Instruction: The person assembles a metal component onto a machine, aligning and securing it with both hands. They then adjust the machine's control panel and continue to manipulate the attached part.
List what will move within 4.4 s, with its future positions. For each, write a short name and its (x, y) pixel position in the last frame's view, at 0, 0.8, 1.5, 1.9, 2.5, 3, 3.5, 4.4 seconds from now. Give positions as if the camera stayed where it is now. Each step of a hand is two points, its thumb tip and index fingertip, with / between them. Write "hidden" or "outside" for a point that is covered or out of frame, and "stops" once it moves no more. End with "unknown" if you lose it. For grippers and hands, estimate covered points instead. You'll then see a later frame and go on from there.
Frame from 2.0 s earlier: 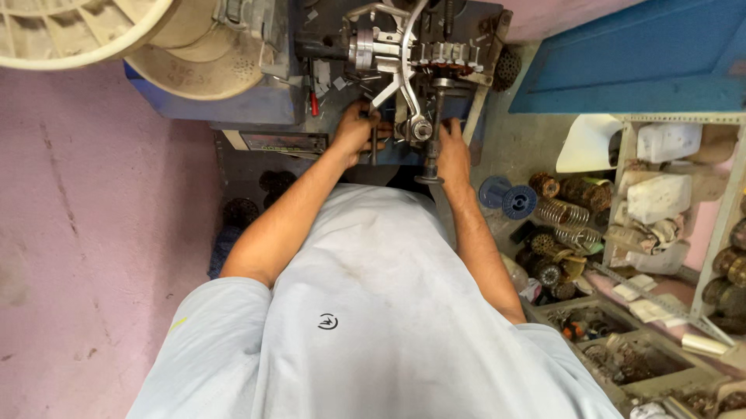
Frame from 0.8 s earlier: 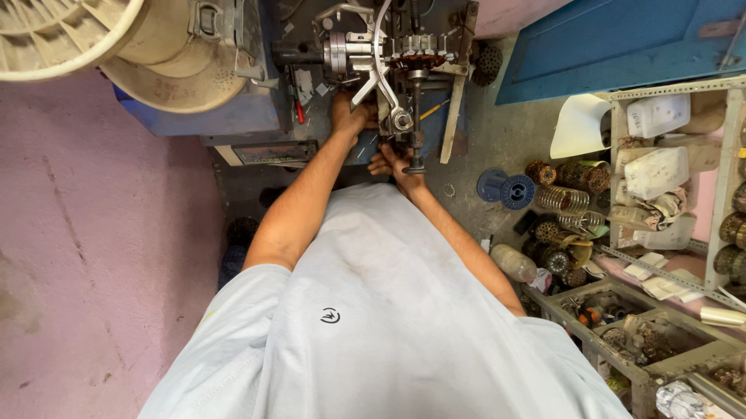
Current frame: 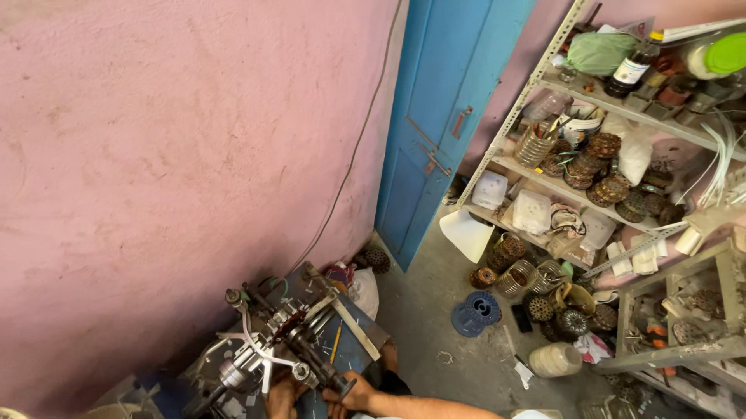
left hand: (299, 363)/(294, 356) (297, 366)/(294, 357) (307, 364)/(304, 359) (304, 365)/(301, 357) (301, 368)/(298, 357) (281, 378)/(271, 380) (266, 401)/(259, 399) (317, 363)/(293, 371)
right hand: (321, 394)/(324, 396) (323, 397)/(325, 402) (329, 395)/(334, 396) (332, 386)/(334, 389) (331, 382)/(334, 386) (338, 392)/(335, 385) (347, 332)/(352, 329) (299, 299)/(295, 292)

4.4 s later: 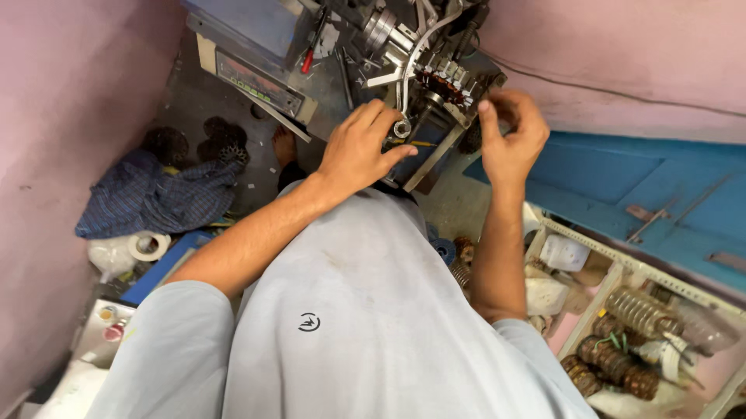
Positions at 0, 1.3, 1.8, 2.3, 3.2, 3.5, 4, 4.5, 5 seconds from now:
allen key: hidden hidden hidden hidden hidden hidden (484, 93) (458, 123) (454, 143)
silver rotating winding head with arms: (385, 33) (385, 33) (385, 33) (385, 33) (385, 33) (385, 33) (385, 33) (385, 33) (377, 48)
left hand: (411, 151)/(397, 121) (389, 149)/(382, 126) (391, 153)/(379, 130) (382, 141)/(371, 124) (387, 138)/(390, 121) (372, 125)/(380, 116) (381, 144)/(379, 126) (351, 111)/(338, 101) (359, 69)/(358, 61)

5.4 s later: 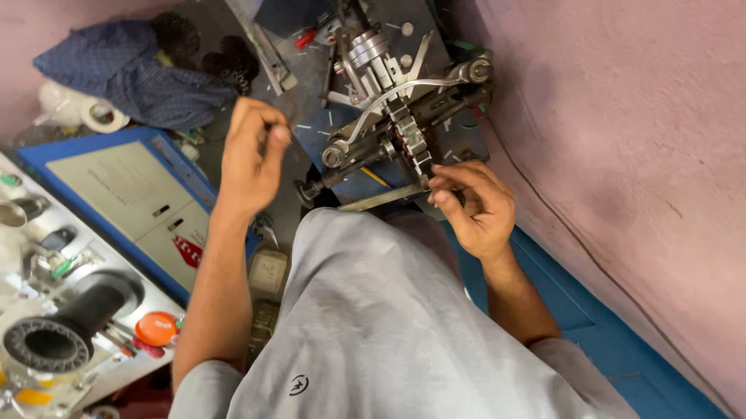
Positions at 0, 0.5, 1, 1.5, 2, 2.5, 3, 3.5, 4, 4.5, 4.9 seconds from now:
allen key: (434, 182) (446, 54) (404, 28) (408, 30) (404, 33) (391, 17) (391, 17) (409, 37) (399, 51) (405, 120) (412, 192)
left hand: (291, 129)/(289, 127) (354, 90)/(303, 48) (392, 82)/(363, 19) (395, 81)/(366, 20) (395, 79)/(378, 18) (392, 82)/(370, 19) (394, 84)/(371, 20) (397, 85)/(375, 23) (395, 82)/(372, 16) (396, 75)/(365, 36) (369, 94)/(369, 96)
right hand: (431, 192)/(435, 169) (444, 33)/(446, 28) (400, 31)/(403, 26) (397, 16)/(400, 15) (389, 19)/(391, 11) (420, 58)/(419, 40) (429, 67)/(420, 45) (407, 23)/(407, 15) (383, 19)/(381, 24) outside/(497, 1) (422, 210)/(441, 188)

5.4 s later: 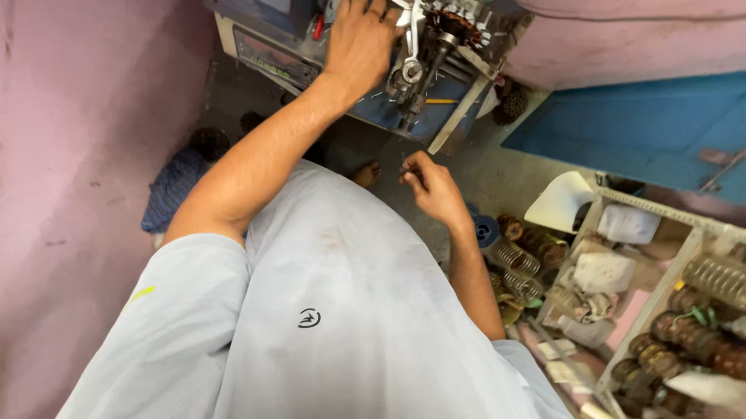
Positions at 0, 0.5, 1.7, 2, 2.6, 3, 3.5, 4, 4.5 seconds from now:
silver rotating winding head with arms: (402, 9) outside outside outside stops
left hand: (396, 28)/(391, 16) (400, 32)/(401, 6) (404, 35)/(395, 13) (404, 30)/(398, 14) (408, 34)/(403, 15) (405, 33)/(401, 13) stops
right hand: (405, 173)/(405, 166) (367, 53)/(390, 40) (377, 50)/(375, 26) (364, 16)/(394, 31) (370, 31)/(380, 31) (378, 43)/(387, 33) (369, 34)/(376, 19) (360, 35)/(374, 21) (339, 27)/(350, 14)

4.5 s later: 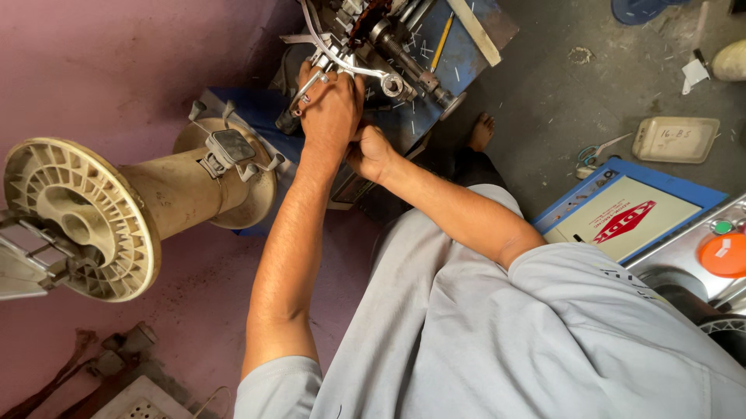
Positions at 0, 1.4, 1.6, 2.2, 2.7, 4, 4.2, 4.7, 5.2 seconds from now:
silver rotating winding head with arms: (323, 62) (323, 90) stops
left hand: (359, 75)/(342, 83) (374, 165)/(371, 174) (385, 152)/(378, 159) (406, 197)/(401, 204) (380, 153)/(386, 165) (376, 156)/(369, 181) (377, 157)/(371, 176) (376, 157)/(360, 179) (382, 157)/(356, 192)
right hand: (343, 132)/(337, 118) (347, 121)/(344, 123) (366, 113)/(367, 118) (431, 120)/(422, 120) (350, 78)/(325, 74) (404, 75)/(392, 67) (406, 67)/(396, 60) stops

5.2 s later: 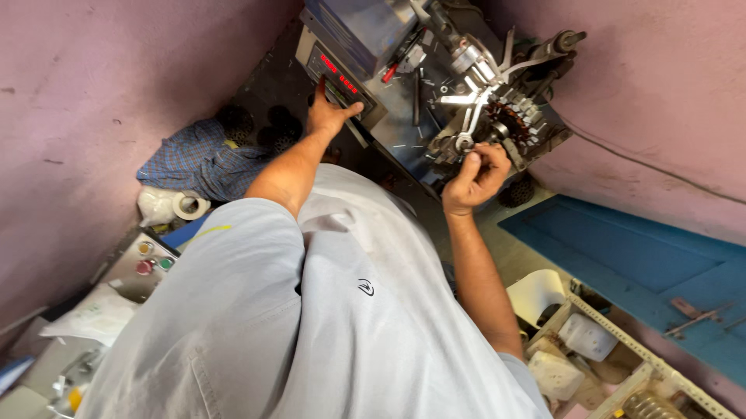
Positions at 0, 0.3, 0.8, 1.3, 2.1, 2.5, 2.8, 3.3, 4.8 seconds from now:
right hand: (473, 154)/(479, 149) (472, 151)/(475, 145) (463, 142)/(462, 137) (464, 142)/(467, 135) (463, 141)/(465, 135) (462, 141)/(463, 137) (462, 140)/(462, 137) (463, 140)/(463, 137) (356, 146)/(359, 142)

